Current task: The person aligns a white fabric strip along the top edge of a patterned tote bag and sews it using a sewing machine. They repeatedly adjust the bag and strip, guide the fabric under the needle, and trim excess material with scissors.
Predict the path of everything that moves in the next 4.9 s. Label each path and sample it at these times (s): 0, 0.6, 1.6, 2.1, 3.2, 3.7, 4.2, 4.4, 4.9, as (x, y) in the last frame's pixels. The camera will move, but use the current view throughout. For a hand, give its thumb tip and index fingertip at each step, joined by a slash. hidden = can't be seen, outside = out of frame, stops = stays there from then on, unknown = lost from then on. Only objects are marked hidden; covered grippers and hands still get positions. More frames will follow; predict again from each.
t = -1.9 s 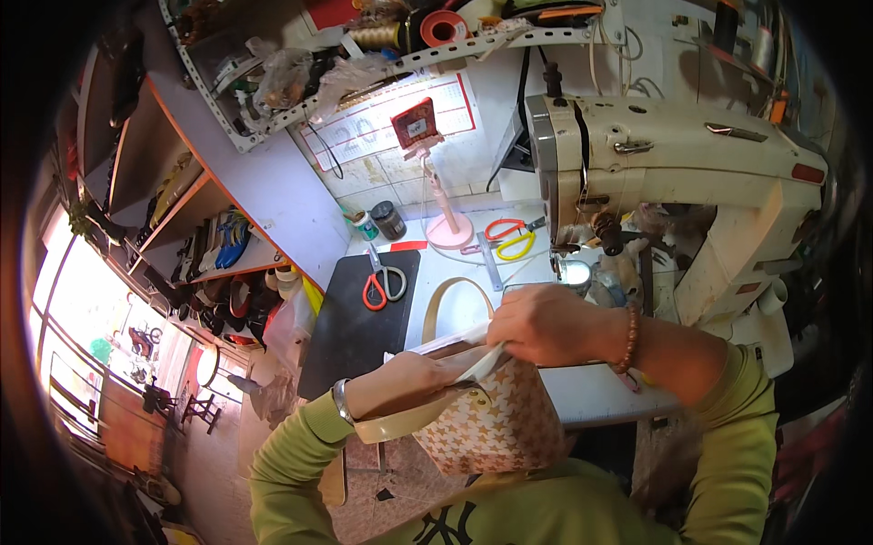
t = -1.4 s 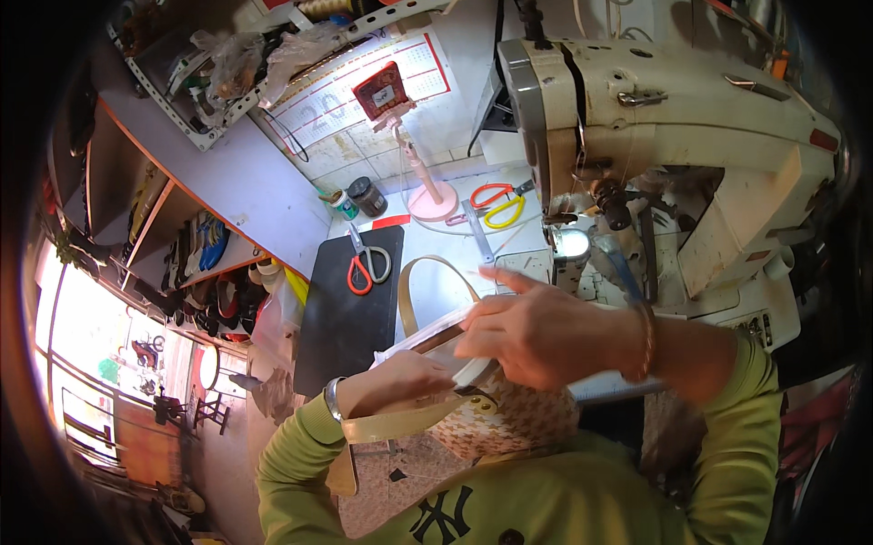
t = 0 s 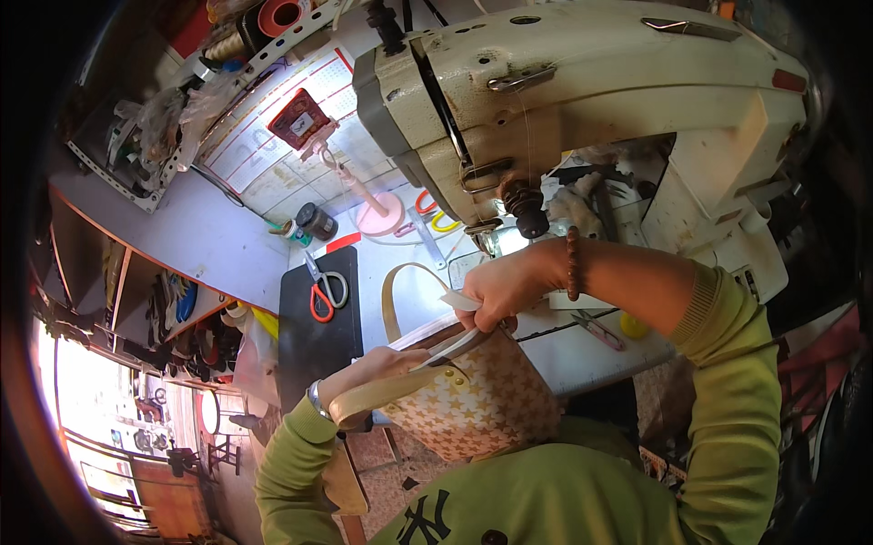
white fabric zipper strip: (436, 339) (438, 340) (445, 333) (442, 334) (469, 321) (469, 318) (470, 322) (466, 324) (458, 329)
left hand: (416, 373)/(433, 364) (421, 388)/(427, 383) (422, 390)/(434, 358) (405, 391)/(415, 372) (403, 336)/(416, 348) (417, 351)/(417, 350) (412, 355)/(412, 354) (404, 356)/(406, 354) (398, 359)/(402, 355)
right hand: (483, 332)/(482, 335) (485, 337)/(482, 337) (490, 334)/(488, 333) (490, 332)/(488, 330) (559, 318)/(559, 302) (565, 310)/(571, 300) (564, 308)/(569, 300) (564, 309)/(569, 300) (554, 315)/(566, 304)

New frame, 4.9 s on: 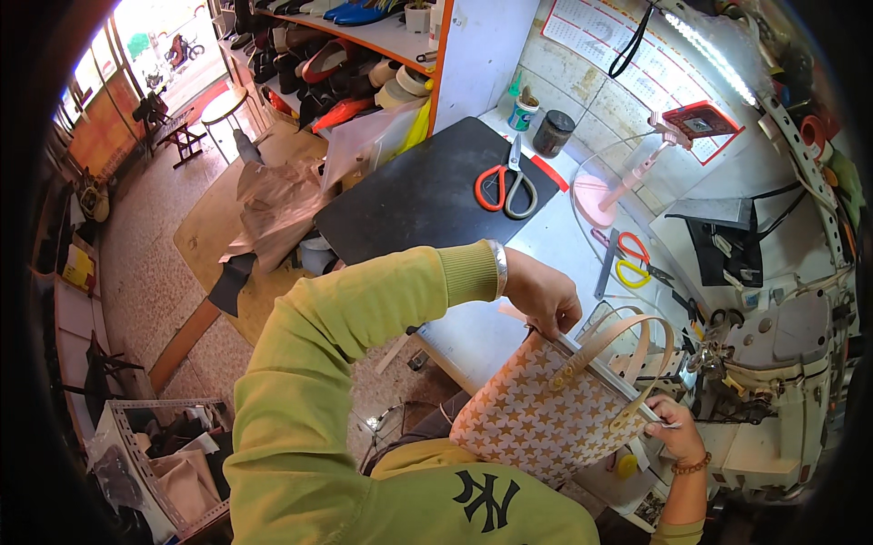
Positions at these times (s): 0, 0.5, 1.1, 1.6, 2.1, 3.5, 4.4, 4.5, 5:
star-patterned tote bag: (548, 409) (555, 411) (573, 423) (574, 439) (572, 433) (530, 393) stops
white fabric zipper strip: (603, 371) (600, 371) (603, 372) (618, 386) (602, 385) (560, 317) (564, 318) stops
thin marking pen: hidden hidden hidden hidden hidden hidden (619, 282) (618, 314) (629, 387)
left hand: (552, 340)/(550, 336) (543, 336)/(538, 329) (605, 371)/(640, 348) (609, 410)/(613, 403) (595, 400)/(602, 392) (548, 337)/(554, 334) (552, 340)/(561, 335) stops
right hand: (646, 428)/(650, 427) (643, 430)/(650, 427) (625, 414)/(626, 394) (618, 407)/(615, 390) (637, 400)/(629, 405) (596, 305)/(597, 298) (607, 293)/(604, 293) (622, 316)/(613, 307) (608, 377)/(604, 354)

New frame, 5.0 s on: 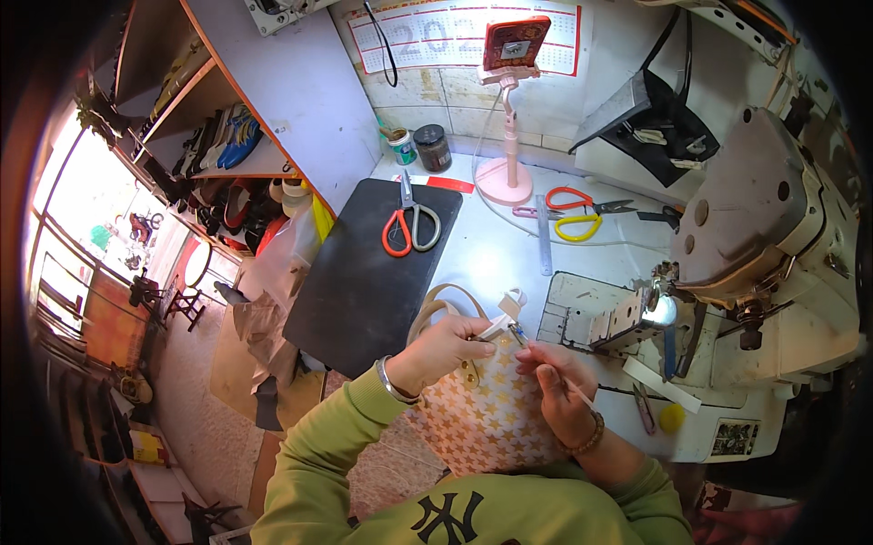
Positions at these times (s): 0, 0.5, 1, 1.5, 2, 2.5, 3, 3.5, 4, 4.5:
white fabric zipper strip: (496, 326) (496, 326) (495, 327) (496, 328) (495, 328) (495, 327) (495, 330) (504, 340) (507, 343) (512, 359)
thin marking pen: (557, 372) (553, 370) (550, 370) (551, 372) (553, 372) (562, 378) (571, 262) stops
left hand: (493, 349)/(508, 335) (493, 350)/(509, 334) (492, 351)/(508, 334) (492, 351)/(508, 335) (492, 353)/(508, 336) (493, 352)/(509, 338) (492, 355)/(508, 336) (500, 364)/(514, 353) (503, 370)/(506, 366) (500, 386)/(506, 379)
right hand: (540, 367)/(529, 344) (530, 356)/(532, 354) (524, 358)/(529, 353) (524, 359)/(530, 353) (526, 358)/(530, 354) (536, 354)/(538, 350) (536, 312)/(555, 287) (516, 354)/(501, 315) (521, 352)/(503, 331) (526, 375)/(501, 343)

